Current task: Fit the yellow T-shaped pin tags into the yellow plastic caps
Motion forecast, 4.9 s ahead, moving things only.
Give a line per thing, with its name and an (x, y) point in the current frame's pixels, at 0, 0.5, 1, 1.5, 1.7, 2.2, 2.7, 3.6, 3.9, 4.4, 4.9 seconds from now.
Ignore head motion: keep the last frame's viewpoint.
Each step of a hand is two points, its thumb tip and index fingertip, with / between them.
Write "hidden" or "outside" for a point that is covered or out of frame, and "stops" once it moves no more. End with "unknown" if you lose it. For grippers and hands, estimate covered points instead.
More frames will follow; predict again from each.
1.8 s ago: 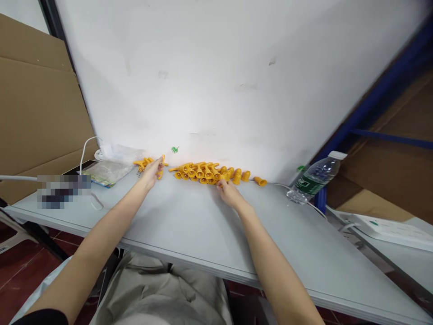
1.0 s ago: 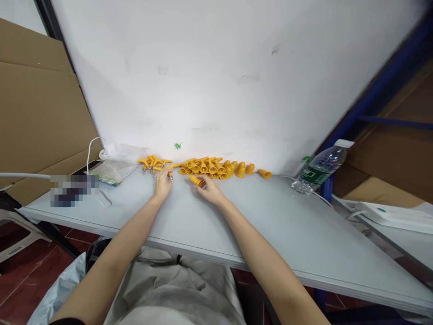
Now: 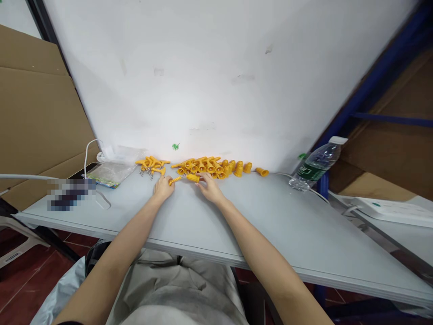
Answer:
yellow T-shaped pin tag: (173, 181) (173, 180) (179, 175) (187, 173) (185, 175) stops
yellow plastic cap: (194, 178) (196, 175) (197, 173) (203, 174) (198, 175) (199, 174) (201, 174) (198, 173) stops
left hand: (172, 183)/(172, 180) (170, 182)/(171, 179) (177, 177)/(180, 171) (182, 174)/(186, 169) (180, 177)/(184, 172) (180, 176)/(184, 171) (181, 176)/(185, 171) (181, 176)/(183, 171) stops
right hand: (196, 183)/(193, 175) (199, 180)/(197, 173) (200, 176)/(200, 169) (209, 166)/(210, 177) (204, 172)/(206, 180) (204, 172)/(205, 175) (205, 170)/(207, 175) (203, 170)/(204, 179) stops

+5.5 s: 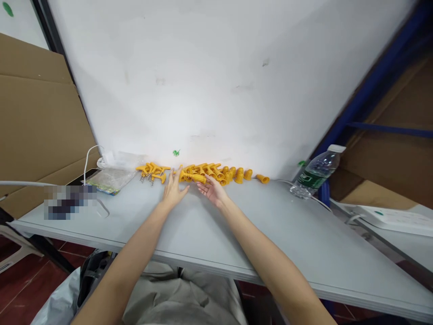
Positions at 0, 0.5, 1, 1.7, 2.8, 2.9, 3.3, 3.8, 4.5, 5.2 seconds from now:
yellow T-shaped pin tag: (187, 175) (199, 159) hidden hidden hidden hidden hidden hidden hidden hidden
yellow plastic cap: (200, 179) (195, 166) hidden hidden hidden hidden hidden hidden hidden hidden
yellow plastic cap: (262, 179) (262, 179) (263, 179) (264, 180) (256, 182) (255, 183) (249, 183) (242, 177) (228, 170) (200, 181)
yellow T-shaped pin tag: hidden hidden hidden hidden hidden hidden hidden (153, 168) (153, 165) (169, 175)
left hand: (186, 186)/(182, 169) (182, 186)/(180, 171) (184, 188)/(184, 175) (185, 189)/(187, 178) (185, 190)/(189, 188) (184, 190)/(188, 189) (169, 178)/(171, 177) (161, 178)/(163, 176) (154, 162)/(157, 166) (167, 172)/(168, 175)
right hand: (204, 174)/(204, 178) (199, 172)/(199, 165) (244, 161)/(247, 156) (259, 184)/(259, 184) (246, 185)/(248, 182) (245, 187)/(248, 183) (241, 188)/(241, 184) (240, 179)/(241, 174) (226, 176)/(229, 167) (202, 185)/(199, 176)

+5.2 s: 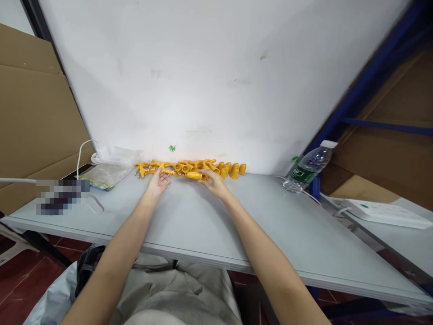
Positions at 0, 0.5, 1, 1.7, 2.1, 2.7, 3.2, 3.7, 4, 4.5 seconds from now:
yellow T-shaped pin tag: (165, 171) (178, 170) (181, 174) stops
left hand: (163, 167)/(164, 170) (173, 168)/(178, 172) (176, 179)/(178, 166) (182, 180)/(185, 173) (180, 180)/(184, 174) (182, 181)/(186, 173) (187, 180)/(186, 174) (184, 176)/(182, 175) stops
right hand: (198, 180)/(195, 171) (198, 180)/(195, 171) (202, 174)/(200, 171) (206, 167)/(204, 183) (201, 175)/(200, 177) (206, 168)/(201, 175) (204, 176)/(201, 169) (201, 176)/(199, 171) (201, 176)/(199, 171) (200, 175)/(199, 174)

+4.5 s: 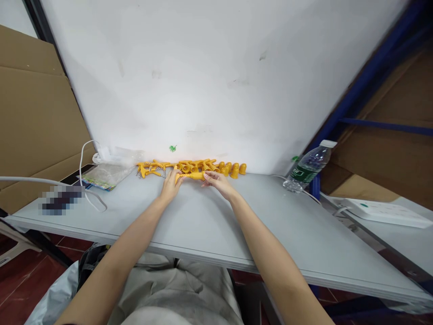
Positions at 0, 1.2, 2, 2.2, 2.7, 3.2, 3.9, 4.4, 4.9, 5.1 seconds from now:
yellow plastic cap: (197, 176) (202, 174) (200, 167) hidden hidden hidden hidden hidden hidden hidden
left hand: (184, 176)/(182, 174) (182, 174)/(179, 164) (179, 173)/(179, 167) (180, 173)/(180, 168) (181, 175)/(182, 170) (168, 175)/(169, 170) (151, 165)/(150, 163) (160, 168)/(161, 162) (158, 159)/(157, 154) (154, 151)/(152, 147)
right hand: (201, 174)/(200, 174) (207, 169)/(207, 173) (197, 173)/(196, 165) (212, 162)/(213, 155) (227, 175)/(222, 169) (226, 180)/(229, 170) (226, 178)/(229, 175) (225, 180)/(228, 181) stops

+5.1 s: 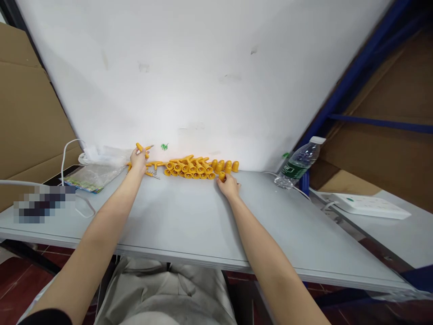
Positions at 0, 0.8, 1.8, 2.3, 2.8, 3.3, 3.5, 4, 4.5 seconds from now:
yellow plastic cap: (222, 175) (196, 169) (192, 172) (188, 175) stops
yellow T-shaped pin tag: (143, 150) (170, 171) (175, 174) stops
left hand: (144, 149)/(142, 146) (169, 170)/(171, 164) (175, 178)/(175, 166) (171, 176)/(175, 166) (171, 176)/(173, 167) (173, 176)/(174, 169) stops
right hand: (218, 178)/(220, 176) (197, 172)/(194, 164) (192, 175)/(192, 162) (193, 170)/(198, 183) (192, 174)/(192, 172) (193, 169)/(193, 177) (192, 171)/(192, 176) stops

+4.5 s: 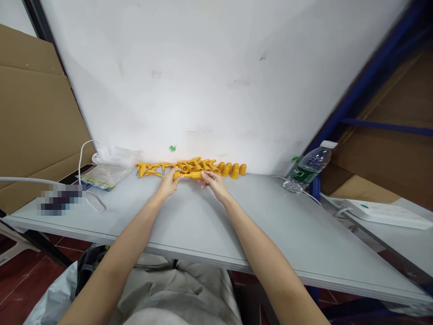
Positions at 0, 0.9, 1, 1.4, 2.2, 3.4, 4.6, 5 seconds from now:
yellow plastic cap: (196, 175) (196, 164) hidden hidden hidden hidden hidden hidden
yellow T-shaped pin tag: (181, 175) (190, 160) hidden hidden hidden hidden hidden hidden
left hand: (182, 175)/(182, 172) (177, 172)/(177, 167) (177, 172)/(178, 167) (178, 175)/(180, 169) (171, 176)/(174, 174) (169, 176)/(172, 174) unknown
right hand: (201, 172)/(199, 175) (196, 172)/(190, 161) (196, 172)/(194, 158) (231, 173)/(235, 162) (235, 178)/(239, 172) (230, 181)/(234, 181) stops

